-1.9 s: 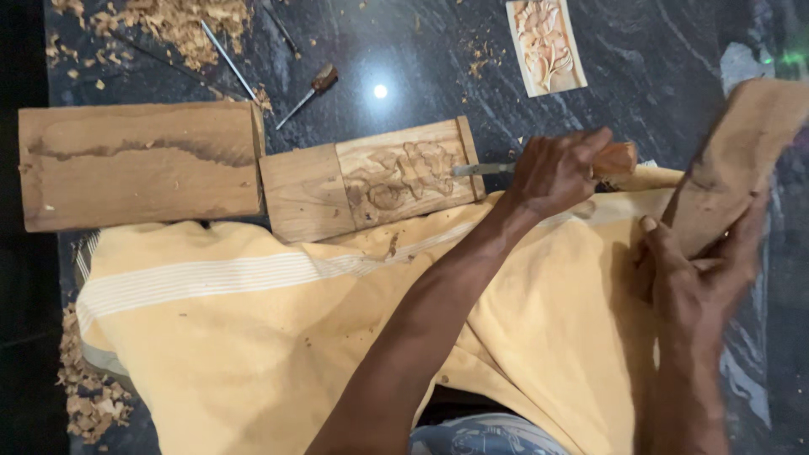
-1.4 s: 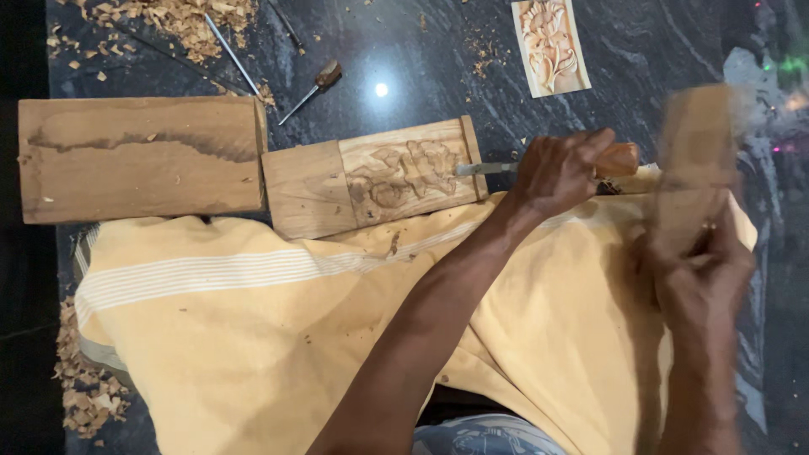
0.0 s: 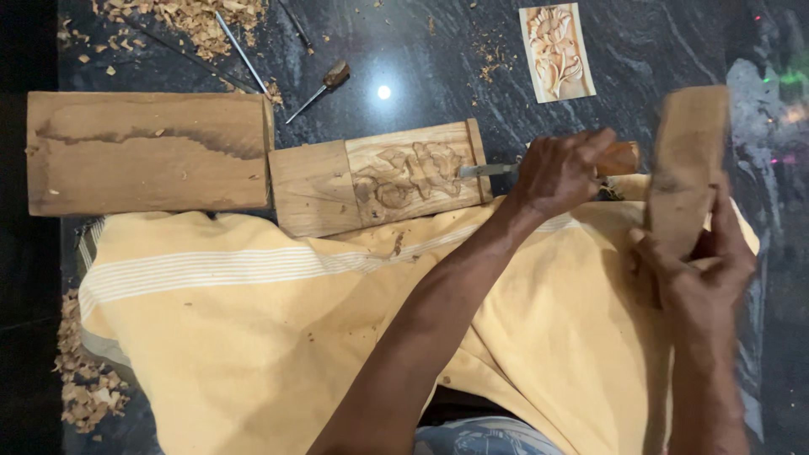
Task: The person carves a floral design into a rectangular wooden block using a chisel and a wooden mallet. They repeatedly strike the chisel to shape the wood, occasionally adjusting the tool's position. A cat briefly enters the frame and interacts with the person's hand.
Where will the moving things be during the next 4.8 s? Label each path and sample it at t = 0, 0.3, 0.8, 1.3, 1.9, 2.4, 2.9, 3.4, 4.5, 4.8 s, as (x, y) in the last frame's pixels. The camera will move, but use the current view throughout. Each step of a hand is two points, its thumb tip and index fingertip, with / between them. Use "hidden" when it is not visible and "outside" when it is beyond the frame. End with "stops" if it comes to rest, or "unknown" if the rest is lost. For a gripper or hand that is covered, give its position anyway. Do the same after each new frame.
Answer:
chisel with orange wooden handle: (613, 158) (617, 155) (610, 154) (656, 189) (627, 164) (629, 161) (625, 178) (625, 165) (626, 138) (627, 129)
wooden block mallet: (684, 179) (721, 171) (696, 170) (745, 185) (736, 183) (740, 184) (740, 182) (688, 180) (697, 150) (740, 134)
left hand: (589, 166)/(610, 134) (597, 165)/(607, 139) (592, 158)/(604, 130) (664, 209)/(647, 168) (633, 177)/(619, 146) (619, 165)/(616, 144) (598, 171)/(610, 156) (594, 157)/(615, 144) (602, 140)/(614, 118) (605, 137)/(616, 103)
right hand: (645, 230)/(698, 182) (651, 235)/(696, 186) (646, 233)/(738, 180) (668, 225)/(740, 196) (660, 226)/(740, 184) (659, 237)/(776, 203) (658, 233)/(780, 199) (641, 237)/(729, 179) (662, 214)/(709, 162) (669, 195)/(715, 153)

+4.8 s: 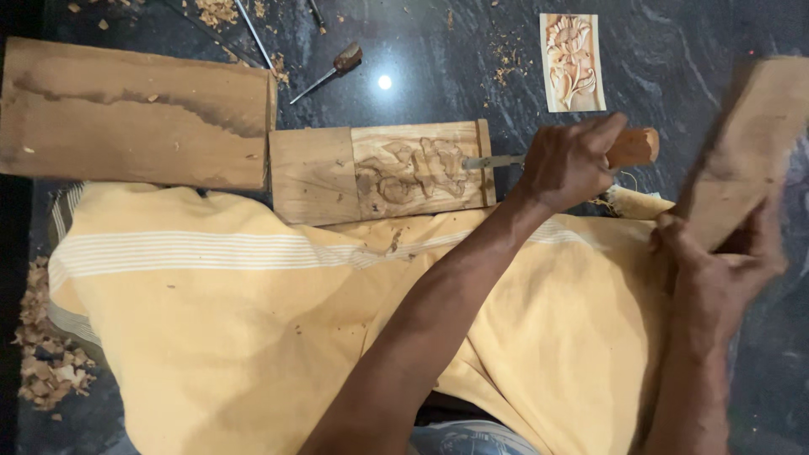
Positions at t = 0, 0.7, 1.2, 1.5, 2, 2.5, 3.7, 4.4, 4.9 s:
chisel with orange wooden handle: (628, 147) (628, 142) (625, 135) (624, 138) (624, 136) (639, 124) (627, 155) stops
wooden block mallet: (740, 164) (730, 144) (699, 141) (739, 137) (753, 140) (748, 175) (691, 186) (703, 193) (713, 190)
left hand: (605, 152)/(621, 120) (611, 156)/(614, 124) (601, 145)/(615, 112) (610, 148)/(619, 113) (601, 146)/(612, 120) (619, 139)/(625, 111) (605, 164)/(619, 130) (607, 169)/(612, 150) (606, 170)/(618, 143)
right hand: (664, 216)/(713, 181) (667, 217)/(727, 159) (676, 212)/(734, 148) (681, 211)/(758, 148) (674, 205)/(735, 156) (676, 237)/(785, 184) (654, 245)/(716, 194) (659, 245)/(739, 191) (646, 250)/(728, 191)

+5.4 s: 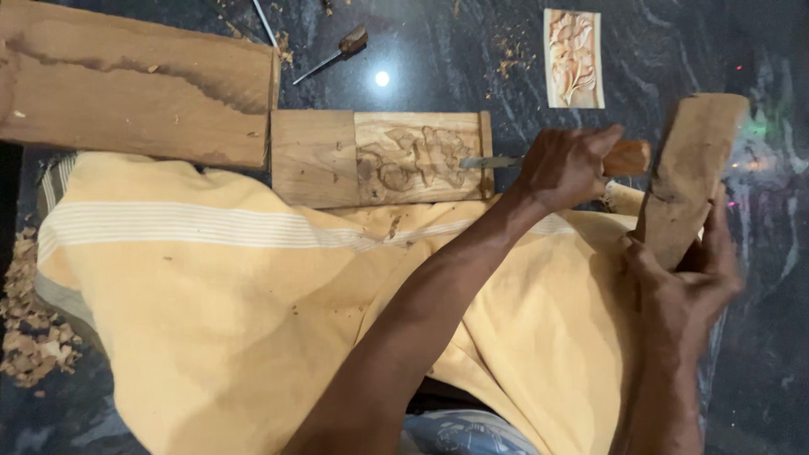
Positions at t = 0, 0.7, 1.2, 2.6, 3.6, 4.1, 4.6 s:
chisel with orange wooden handle: (622, 158) (621, 158) (617, 156) (627, 185) (624, 179) (609, 179) (626, 181)
wooden block mallet: (684, 186) (699, 188) (687, 189) (719, 204) (688, 193) (699, 200) (705, 202)
left hand: (597, 166)/(619, 125) (596, 165)/(606, 147) (598, 164)/(605, 147) (599, 183)/(611, 171) (594, 172)/(618, 156) (587, 178)/(607, 158) (594, 177)/(610, 169)
right hand: (634, 237)/(714, 182) (636, 245)/(718, 190) (635, 247)/(729, 200) (652, 249)/(745, 209) (631, 247)/(731, 198) (636, 244)/(705, 199) (638, 243)/(725, 204)

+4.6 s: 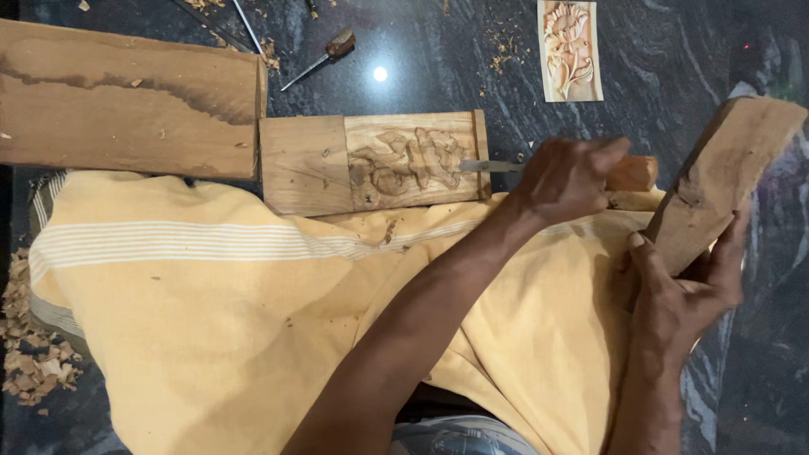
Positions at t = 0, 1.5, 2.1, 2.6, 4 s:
wooden block mallet: (710, 193) (683, 195) (687, 200) (708, 200) (709, 199)
left hand: (596, 170)/(611, 161) (595, 164)/(604, 159) (584, 172)/(609, 150) (610, 172)/(624, 159) (609, 169)/(628, 146)
right hand: (642, 238)/(732, 195) (634, 243)/(702, 197) (630, 246)/(714, 195) (637, 246)/(722, 203) (632, 240)/(728, 200)

